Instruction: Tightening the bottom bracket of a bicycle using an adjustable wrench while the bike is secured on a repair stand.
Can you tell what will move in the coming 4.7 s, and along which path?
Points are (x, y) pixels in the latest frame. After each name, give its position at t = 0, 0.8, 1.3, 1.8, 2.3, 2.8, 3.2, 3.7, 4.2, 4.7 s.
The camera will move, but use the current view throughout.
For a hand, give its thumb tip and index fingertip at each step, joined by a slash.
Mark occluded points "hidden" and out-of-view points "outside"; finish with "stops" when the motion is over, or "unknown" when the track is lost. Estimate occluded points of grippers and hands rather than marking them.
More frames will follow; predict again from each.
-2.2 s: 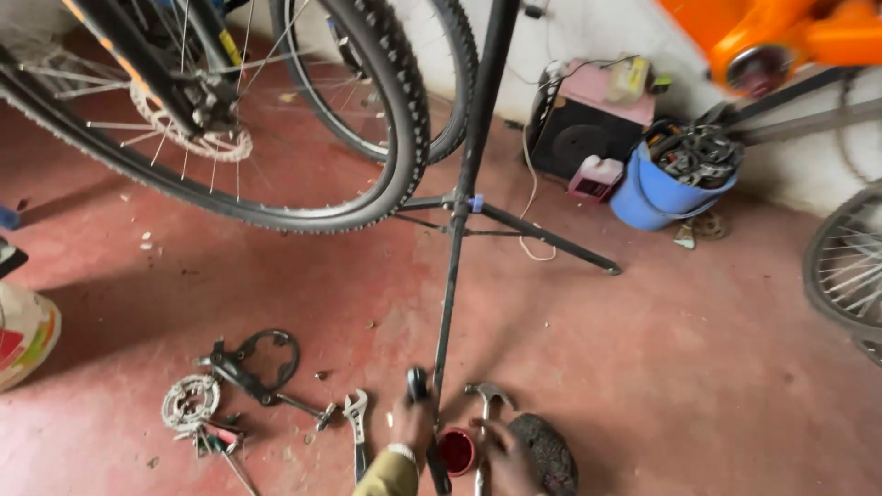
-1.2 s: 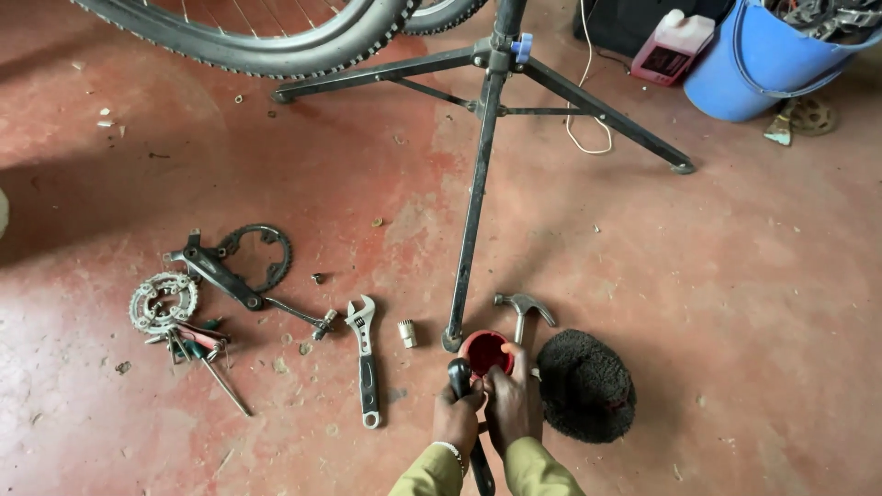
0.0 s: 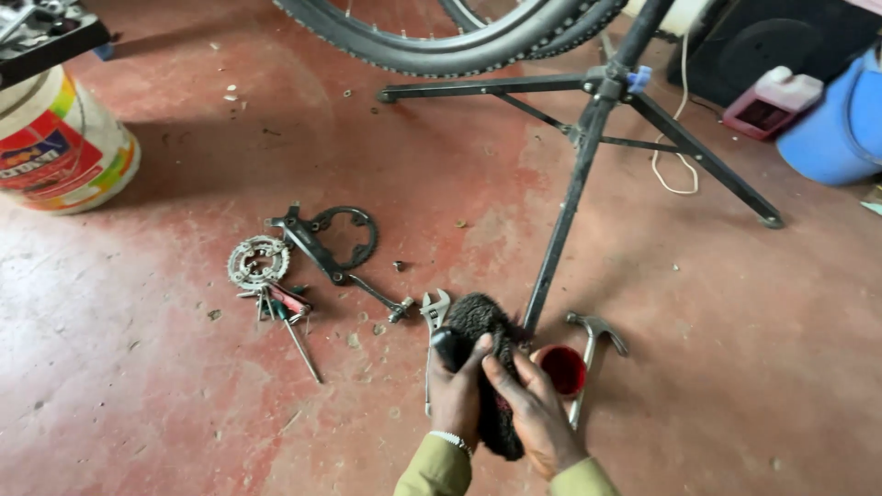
black crank arm: (456, 369) (369, 294) (395, 317) (475, 237) hidden hidden hidden hidden hidden hidden
dark fuzzy cloth: (485, 365) (378, 365) (378, 365) (378, 365) hidden hidden hidden hidden hidden hidden
metal socket wrench: (383, 299) (383, 299) (387, 309) (500, 203) hidden hidden hidden hidden hidden hidden
small crank bolt: (398, 265) (407, 284) (413, 297) (545, 209) hidden hidden outside hidden hidden hidden
left hand: (489, 341)/(472, 331) (368, 297)/(372, 273) (385, 321)/(391, 311) (501, 224)/(494, 207) unknown
right hand: (489, 362)/(481, 335) (399, 295)/(384, 257) (421, 303)/(406, 293) (537, 216)/(539, 198) unknown

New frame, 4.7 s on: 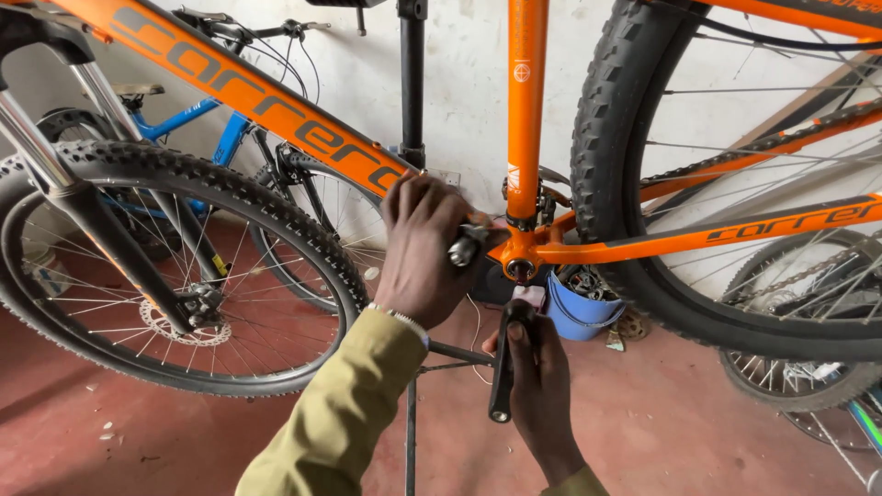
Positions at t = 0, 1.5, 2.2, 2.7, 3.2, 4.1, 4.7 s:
black crank arm: (507, 361) (465, 318) (480, 330) (486, 312) (493, 314) (519, 304) (488, 330)
metal socket wrench: (466, 247) (481, 225) (481, 226) (483, 225) (479, 226) (487, 231) (483, 276)
left hand: (507, 238)/(463, 236) (520, 231)/(474, 234) (519, 232)/(471, 235) (519, 232)/(477, 231) (521, 233)/(475, 231) (525, 239)/(483, 230) (521, 264)/(504, 265)
right hand: (517, 326)/(502, 337) (522, 290)/(488, 290) (517, 289)/(497, 303) (516, 291)/(501, 309) (509, 317)/(518, 324) (533, 320)/(540, 313) (547, 359)/(540, 338)

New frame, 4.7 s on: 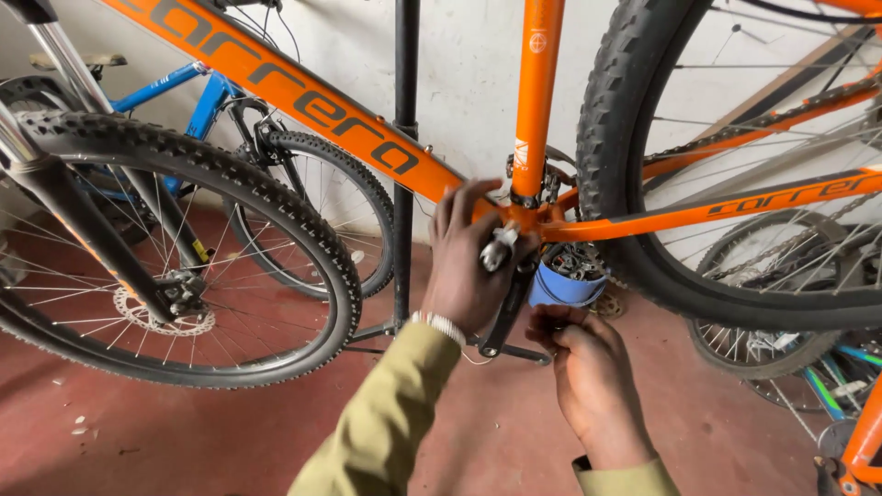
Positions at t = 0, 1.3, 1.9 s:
metal socket wrench: (496, 251) (464, 364) (462, 385)
left hand: (536, 237)/(515, 239) (454, 325)/(477, 355) (454, 352)/(477, 366)
right hand: (552, 333)/(545, 313) (528, 281)/(526, 294) (519, 271)/(530, 280)

